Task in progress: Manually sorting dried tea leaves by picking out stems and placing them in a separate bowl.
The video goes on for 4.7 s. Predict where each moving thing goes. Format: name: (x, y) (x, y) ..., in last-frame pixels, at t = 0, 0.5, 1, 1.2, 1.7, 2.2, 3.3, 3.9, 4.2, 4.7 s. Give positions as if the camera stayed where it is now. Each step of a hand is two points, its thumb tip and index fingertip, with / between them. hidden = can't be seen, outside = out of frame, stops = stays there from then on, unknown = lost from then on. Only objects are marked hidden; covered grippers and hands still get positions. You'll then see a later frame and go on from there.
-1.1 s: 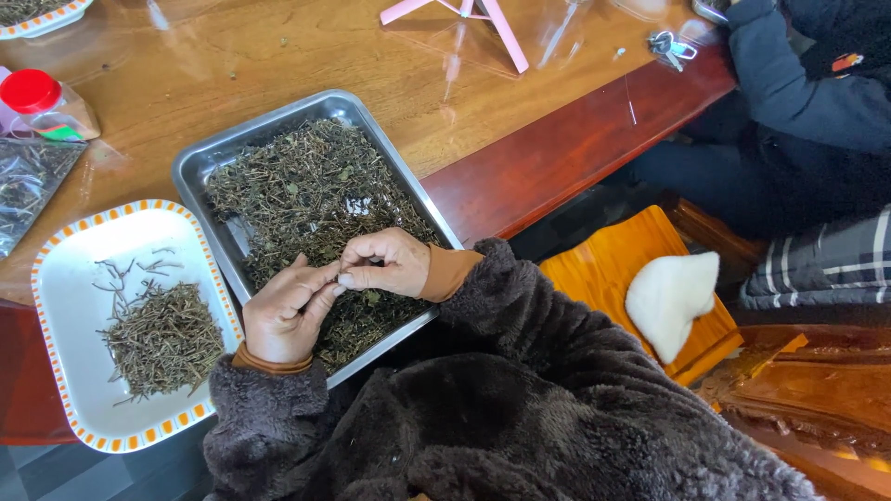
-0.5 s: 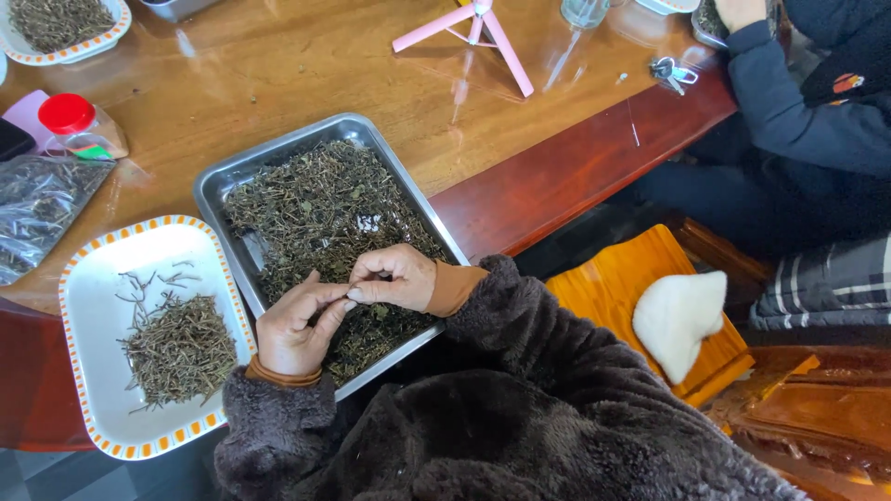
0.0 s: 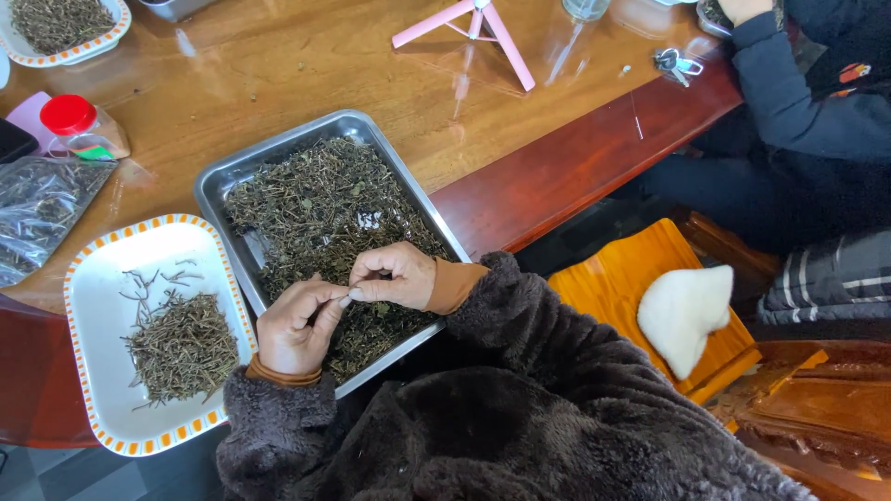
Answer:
thin dried tea stem: (348, 292) (348, 292) (339, 280) (333, 287) stops
left hand: (349, 296)/(348, 295) (352, 295)/(350, 289) (338, 296)/(336, 278) (336, 296)/(334, 283) (337, 297)/(335, 292) (340, 298)/(335, 282) stops
right hand: (348, 290)/(357, 292) (346, 292)/(351, 293) (347, 281)/(343, 274) (342, 253)/(333, 240) (341, 263)/(331, 243) (341, 262)/(339, 246) stops

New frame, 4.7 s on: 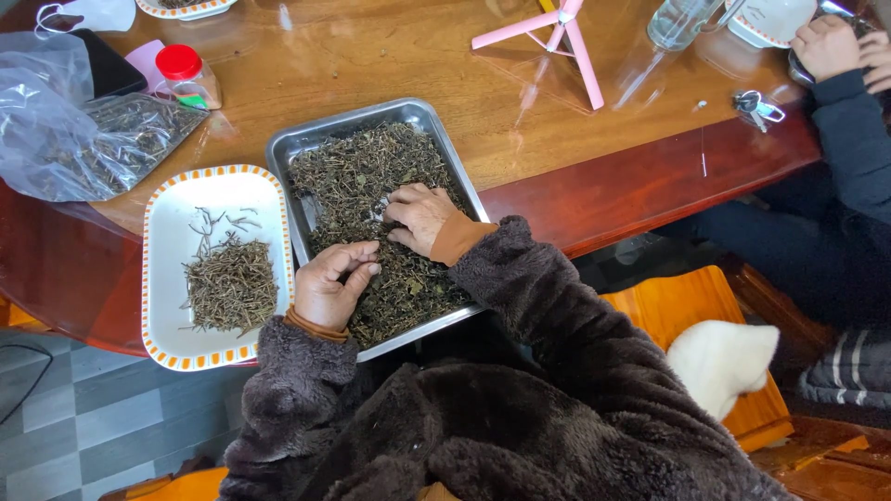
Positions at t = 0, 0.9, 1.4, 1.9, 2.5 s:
right hand: (390, 237)/(392, 221) (394, 237)/(400, 226) (392, 233)/(400, 225) (390, 215)/(394, 213) (390, 211)/(390, 205)

